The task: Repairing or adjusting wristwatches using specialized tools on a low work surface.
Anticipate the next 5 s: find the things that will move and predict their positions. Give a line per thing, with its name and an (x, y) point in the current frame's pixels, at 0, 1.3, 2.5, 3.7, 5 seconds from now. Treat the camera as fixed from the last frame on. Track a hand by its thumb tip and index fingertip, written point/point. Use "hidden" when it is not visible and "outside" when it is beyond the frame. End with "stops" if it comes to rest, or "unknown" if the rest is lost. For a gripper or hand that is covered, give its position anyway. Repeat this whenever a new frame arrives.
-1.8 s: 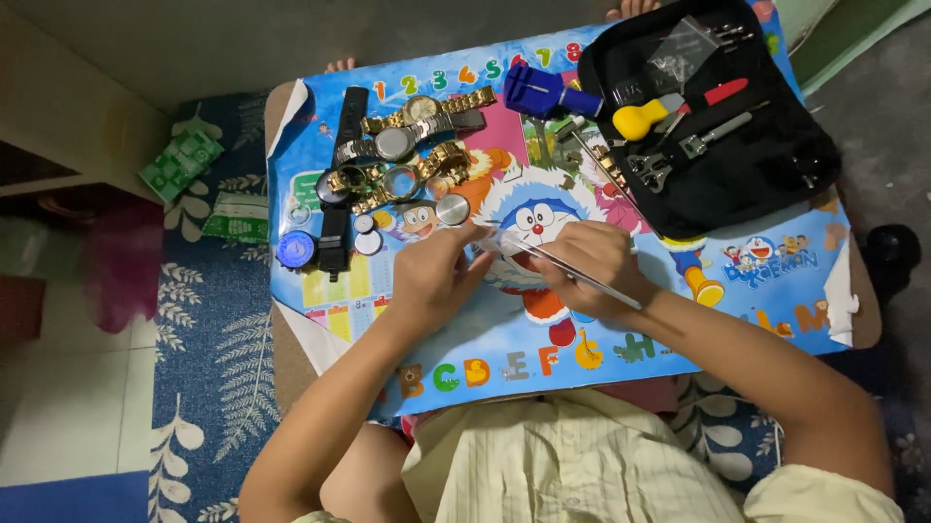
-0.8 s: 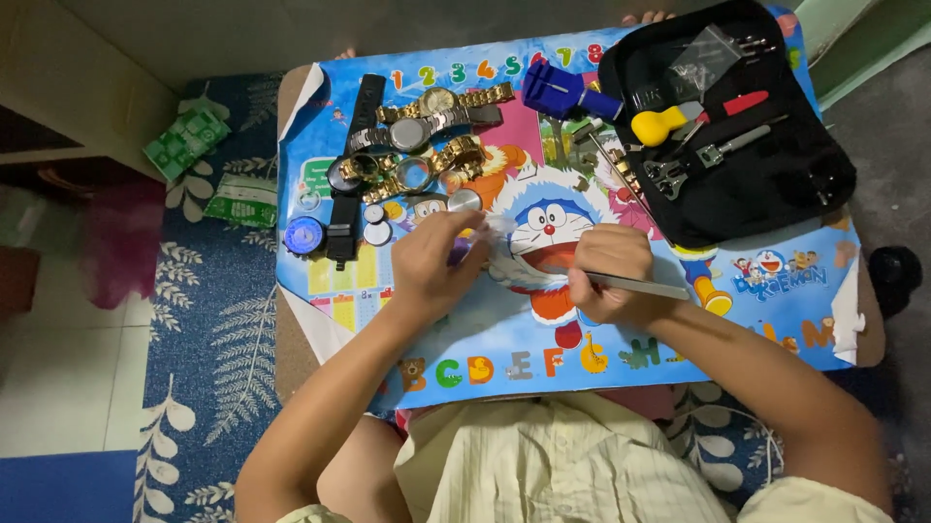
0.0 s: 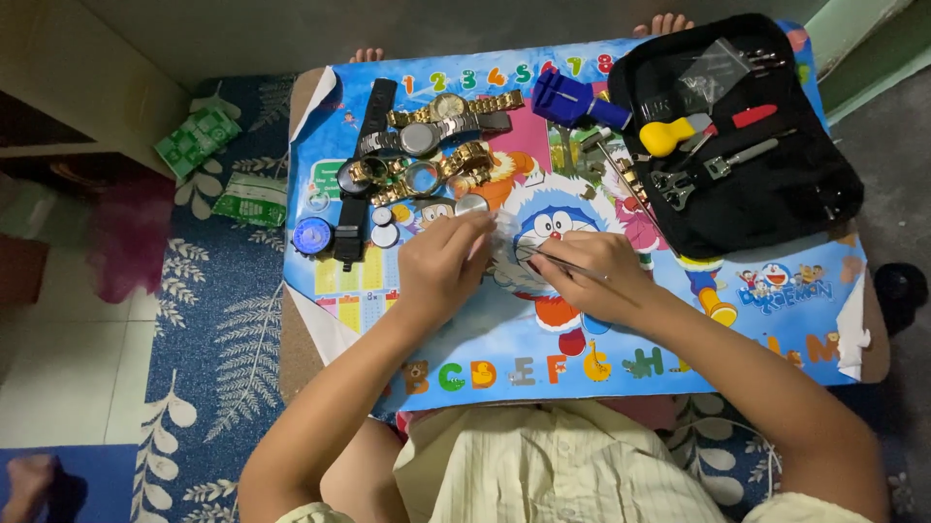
metal tweezers: (577, 270) (624, 267) (595, 245) (581, 204) (611, 297)
small clear plastic container: (505, 237) (513, 244) (528, 250) (519, 251) (522, 256)
left hand: (486, 232)/(495, 221) (492, 238)/(500, 232) (500, 253)/(507, 245) stops
right hand: (539, 252)/(552, 268) (573, 239)/(597, 285) (557, 233)/(581, 267) (549, 220)/(578, 240) (576, 278)/(586, 263)

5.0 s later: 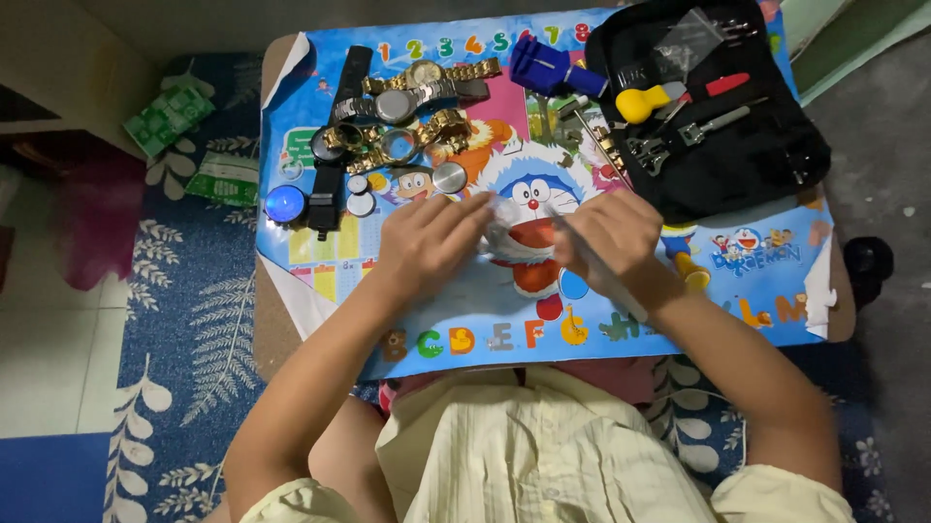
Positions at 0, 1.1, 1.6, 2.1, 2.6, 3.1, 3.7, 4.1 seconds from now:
metal tweezers: (591, 259) (558, 216) (545, 206) (534, 216) (539, 208) (565, 206) (562, 244) (551, 253)
small clear plastic container: (503, 221) (476, 207) (474, 207) (477, 208) (476, 204) (495, 212) (495, 215) (499, 228)
left hand: (485, 218)/(489, 206) (455, 190)/(462, 177) (457, 190)/(462, 176) (459, 194)/(462, 178) (463, 199)/(467, 184) (477, 214)/(484, 208) (479, 215)/(482, 209) (484, 217)/(488, 216)
right hand: (556, 239)/(566, 228) (515, 203)/(526, 213) (511, 201)/(528, 216) (506, 204)/(531, 228) (509, 196)/(533, 227) (530, 184)/(540, 225) (524, 227)/(532, 242) (516, 232)/(533, 247)

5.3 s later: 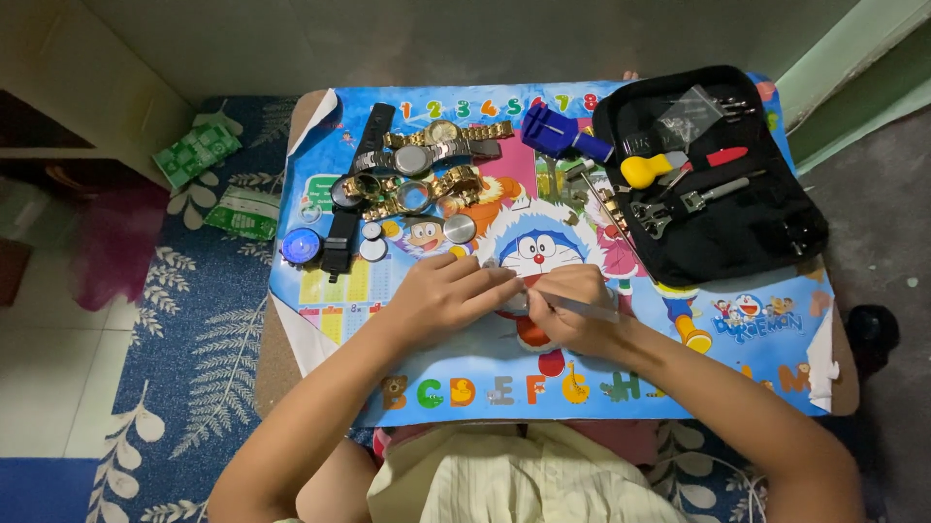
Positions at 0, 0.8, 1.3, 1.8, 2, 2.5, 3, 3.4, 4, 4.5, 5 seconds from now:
metal tweezers: (575, 305) (576, 260) (564, 277) (559, 274) (559, 276) (559, 285) (601, 290) (588, 312) (597, 285) (568, 280) (576, 281)
small clear plastic container: (521, 288) (504, 277) (506, 275) (505, 275) (506, 274) (509, 274) (506, 275) (513, 289) (513, 280) stops
left hand: (503, 288)/(522, 282) (488, 273)/(498, 262) (487, 270)/(496, 262) (488, 271)/(497, 260) (489, 272)/(499, 258) (490, 273)/(499, 261) (490, 274)/(502, 266) (498, 279)/(507, 272) (505, 282)/(508, 278) (502, 312)/(512, 245) (498, 296)/(493, 274)
right hand: (529, 281)/(546, 314) (546, 246)/(563, 280) (535, 253)/(556, 277) (530, 251)/(549, 277) (529, 253)/(547, 275) (529, 252)/(552, 282) (565, 254)/(576, 298) (548, 283)/(561, 320) (562, 253)/(582, 289) (552, 251)/(548, 246) (556, 258)/(536, 241)

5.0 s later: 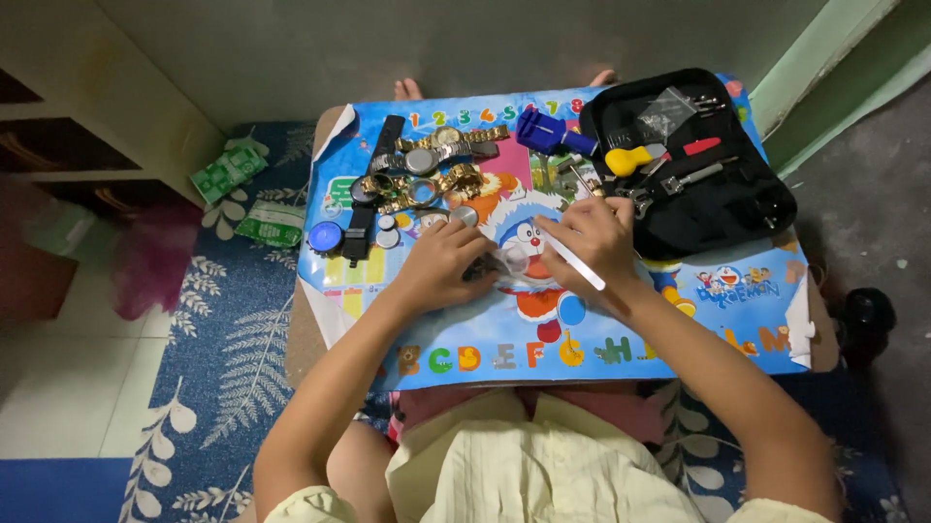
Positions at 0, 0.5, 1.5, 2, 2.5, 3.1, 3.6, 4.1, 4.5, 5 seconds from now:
metal tweezers: (569, 256) (560, 258) (558, 260) (575, 275) (541, 295) (514, 263) (523, 262) (521, 210) (489, 222) (500, 218)
small clear plastic container: (509, 261) (493, 262) (421, 143) (430, 197) (415, 185) stops
round silver watch case back: (463, 216) (463, 216) (463, 216) (463, 216) (473, 229) (488, 247) (492, 249) (493, 255) (494, 262) (493, 264)
left hand: (500, 274)/(495, 253) (489, 259)/(494, 237) (410, 146)/(405, 142) (433, 206)/(437, 177) (459, 252)/(470, 231) (475, 260)/(483, 221) (488, 261)/(485, 223) (487, 264)/(486, 235) (487, 274)/(485, 248) (499, 236)/(495, 225)
right hand: (551, 236)/(532, 220) (546, 237)/(534, 221) (526, 241)/(521, 219) (552, 235)/(552, 239) (579, 298)/(555, 282) (535, 263)/(518, 234) (544, 253)/(524, 237) (531, 241)/(525, 183) (592, 198)/(591, 184) (586, 204)/(602, 195)

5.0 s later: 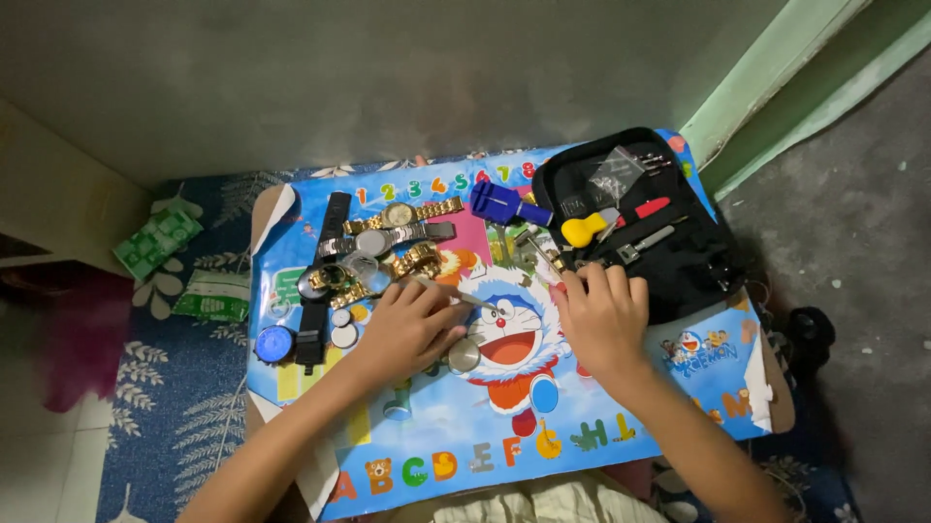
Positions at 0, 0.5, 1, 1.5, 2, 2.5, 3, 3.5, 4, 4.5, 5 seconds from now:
metal tweezers: (465, 298) (463, 243) (454, 255) stops
round silver watch case back: (463, 356) (463, 356) (482, 325) (477, 339) (482, 337) (474, 344) (473, 342) (469, 342) (466, 336) (464, 345) (462, 348)
small metal watch hammer: (547, 259) (549, 258) (535, 263) (519, 319) (500, 356) (506, 364) (528, 305) (516, 328) (511, 336) stops
left hand: (467, 331)/(462, 313) (474, 291)/(463, 257) (481, 348)/(482, 319) (485, 378)/(485, 343) (490, 380)/(475, 330) (484, 377)/(483, 327) (481, 380)/(465, 320) (476, 372)/(454, 317) (467, 354)/(449, 326) (465, 360)/(451, 329) (466, 370)/(451, 332)
right hand: (552, 282)/(567, 273) (568, 286)/(578, 290) (571, 275)/(572, 287) (551, 315)/(554, 311) (523, 348)/(535, 343) (514, 358)/(510, 342) (538, 314)/(538, 308) (530, 323)/(528, 326) stops

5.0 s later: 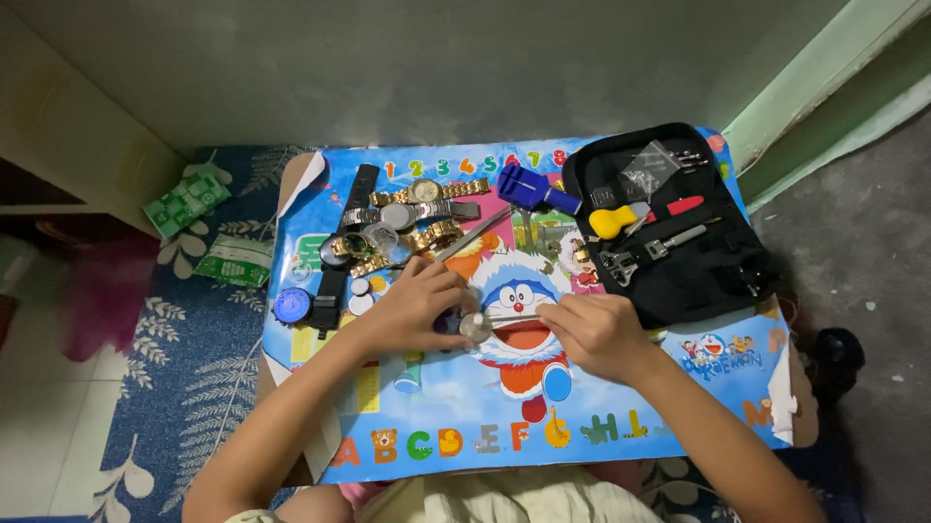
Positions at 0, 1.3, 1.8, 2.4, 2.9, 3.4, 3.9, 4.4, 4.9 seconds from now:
small metal watch hammer: (527, 318) (530, 316) (529, 316) (530, 318) (530, 318) (528, 313) (529, 309) (588, 307) (573, 330)
left hand: (478, 348)/(466, 310) (479, 329)/(460, 321) (478, 330)/(463, 322) (478, 330)/(465, 322) (479, 331)/(464, 322) (480, 332)/(466, 323) (476, 328)/(471, 311) (495, 338)/(494, 304) (494, 331)/(484, 300)
right hand: (545, 311)/(539, 311) (545, 311)/(544, 311) (546, 309)/(544, 308) (545, 312)/(547, 318) (545, 312)/(547, 316) (542, 310)/(548, 313) (549, 308)/(551, 317) (558, 304)/(536, 310) (541, 324)/(523, 332)

